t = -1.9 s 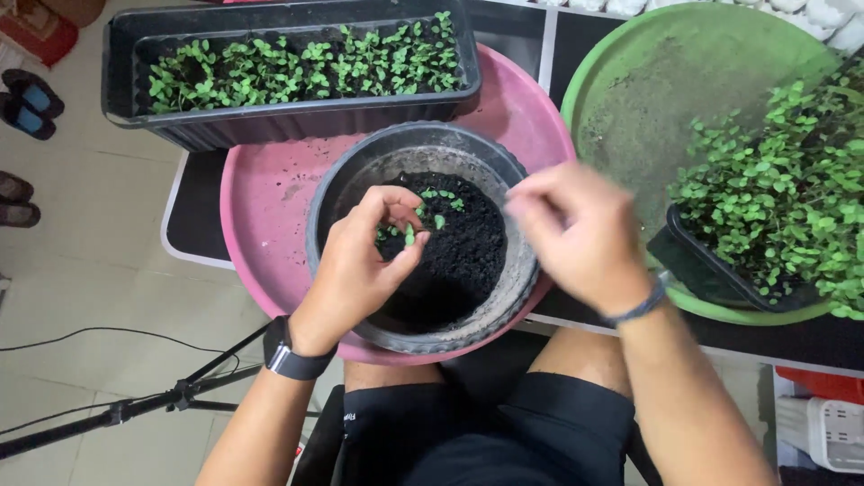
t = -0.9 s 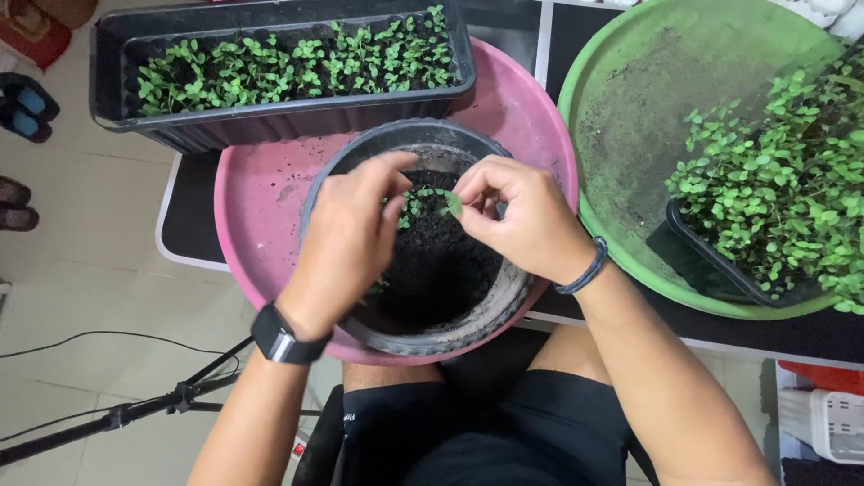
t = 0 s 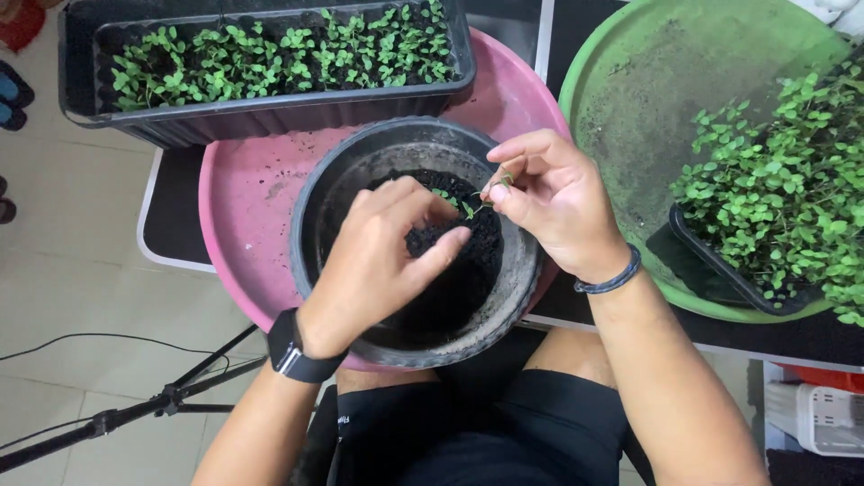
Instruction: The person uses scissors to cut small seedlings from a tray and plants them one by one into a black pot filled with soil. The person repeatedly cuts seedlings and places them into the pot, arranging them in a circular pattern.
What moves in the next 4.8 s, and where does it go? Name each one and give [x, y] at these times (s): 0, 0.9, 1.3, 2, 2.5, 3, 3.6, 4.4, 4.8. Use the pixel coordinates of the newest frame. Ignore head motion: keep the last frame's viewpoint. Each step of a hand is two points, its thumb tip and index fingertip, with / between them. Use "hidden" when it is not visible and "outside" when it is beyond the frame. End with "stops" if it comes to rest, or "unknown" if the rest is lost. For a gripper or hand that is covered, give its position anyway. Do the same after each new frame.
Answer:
small green seedling cutting: [491, 193] [480, 193] [471, 193] [475, 182] [471, 171] [467, 150] [475, 172] [438, 169] hidden
thin metal tweezers: hidden hidden hidden hidden [371, 177] hidden hidden hidden [333, 189]
left hand: [463, 239]/[455, 222] [453, 224]/[446, 223] [445, 226]/[442, 214] [394, 190]/[392, 183] [360, 133]/[355, 143] [449, 191]/[431, 172] [454, 192]/[452, 188] [330, 147]/[377, 149] [299, 153]/[341, 138]
right hand: [486, 190]/[490, 147] [483, 193]/[484, 155] [472, 190]/[471, 180] [480, 184]/[482, 175] [474, 173]/[484, 167] [471, 152]/[481, 149] [485, 182]/[478, 162] [448, 172]/[445, 172] [434, 188]/[433, 189]

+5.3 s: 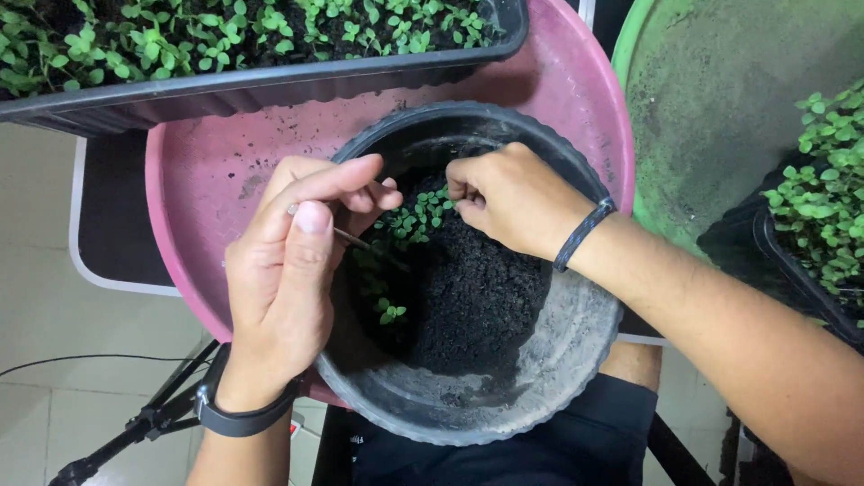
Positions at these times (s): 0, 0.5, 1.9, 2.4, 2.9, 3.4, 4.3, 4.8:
thin metal tweezers: [354, 239] [358, 239] [548, 216] [522, 215] [520, 219] [533, 216] [509, 228] [521, 238]
left hand: [315, 211]/[369, 168] [321, 209]/[369, 165] [406, 238]/[412, 242] [323, 195]/[337, 161] [322, 194]/[332, 166] [323, 194]/[331, 167] [322, 197]/[321, 162] [318, 198]/[317, 166]
right hand: [462, 199]/[465, 210] [458, 206]/[456, 207] [526, 226]/[519, 218] [510, 229]/[501, 215] [505, 231]/[501, 221] [518, 220]/[514, 223] [510, 236]/[505, 237] [503, 238]/[500, 238]

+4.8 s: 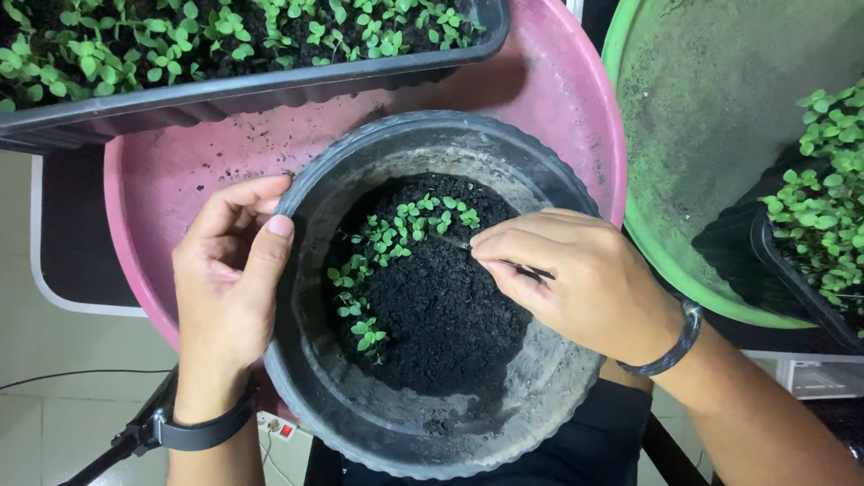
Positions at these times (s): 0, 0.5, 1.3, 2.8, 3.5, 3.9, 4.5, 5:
thin metal tweezers: [502, 259] [517, 237] [508, 256] [512, 237] [495, 226] hidden hidden hidden
right hand: [484, 259]/[479, 260] [508, 234]/[504, 244] [491, 248]/[490, 260] [505, 237]/[506, 243] [488, 228]/[475, 229] [457, 236]/[455, 240] [447, 230]/[471, 232] [465, 228]/[445, 232]

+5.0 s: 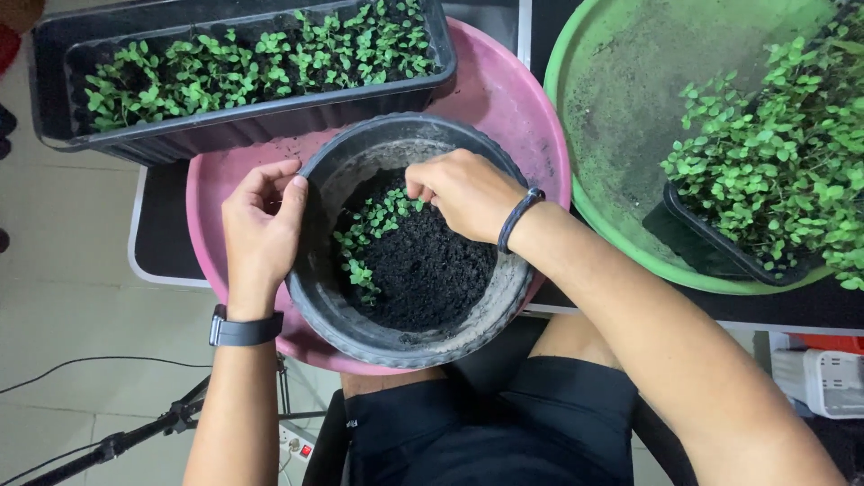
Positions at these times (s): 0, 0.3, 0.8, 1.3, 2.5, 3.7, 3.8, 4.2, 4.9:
right hand: [434, 198]/[419, 200] [431, 208]/[417, 190] [434, 202]/[417, 200] [423, 190]/[430, 196] [416, 182]/[435, 196] [418, 186]/[445, 191] [418, 189]/[440, 191] [411, 179]/[439, 191] [429, 178]/[433, 182]

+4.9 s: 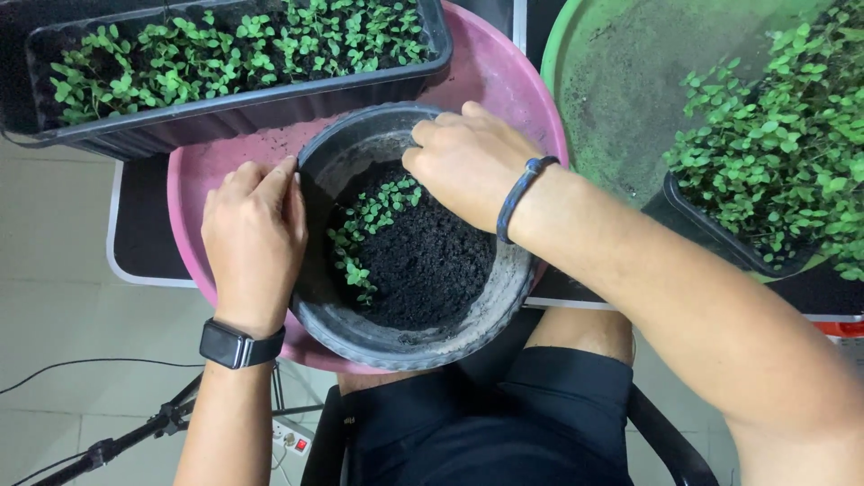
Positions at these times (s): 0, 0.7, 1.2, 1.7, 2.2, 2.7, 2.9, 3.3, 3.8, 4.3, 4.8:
scissors with gray and green handles: hidden hidden hidden hidden hidden hidden hidden hidden [635, 199] [635, 199] [673, 239]
left hand: [290, 182]/[296, 164] [292, 181]/[299, 162] [291, 180]/[299, 159] [291, 184]/[298, 163] [291, 180]/[294, 158] [330, 216]/[347, 175] [499, 310]/[503, 295] [600, 307]/[606, 271] [580, 225]/[555, 189] [576, 237]/[561, 201] [582, 238]/[554, 193]
right hand: [424, 170]/[428, 174] [409, 181]/[432, 179] [411, 177]/[435, 186] [427, 165]/[432, 176] [407, 202]/[438, 190] [551, 189]/[571, 170] [646, 242]/[644, 255] [710, 333]/[700, 324] [758, 291]/[746, 282] [709, 284]/[702, 275] [678, 284]/[672, 277]

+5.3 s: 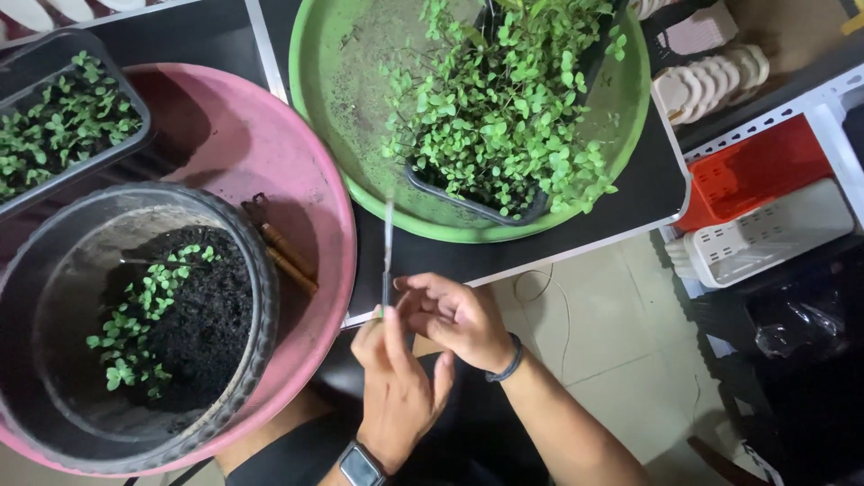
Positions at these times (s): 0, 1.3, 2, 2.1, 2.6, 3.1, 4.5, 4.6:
scissors with gray and green handles: [387, 270] [449, 245] [448, 225] [449, 223] [455, 220] [446, 224] [449, 195] [450, 191]
left hand: [447, 355]/[388, 312] [421, 174]/[410, 168] [408, 182]/[400, 177] [412, 181]/[403, 175] [417, 150]/[397, 123] [381, 176]/[385, 144] [379, 136]/[376, 138] [379, 137]/[378, 140]
right hand: [410, 324]/[397, 286] [464, 299]/[433, 292] [468, 295]/[434, 289] [469, 294]/[434, 289] [472, 293]/[438, 283] [465, 298]/[432, 290] [501, 262]/[509, 227] [508, 266]/[517, 228]

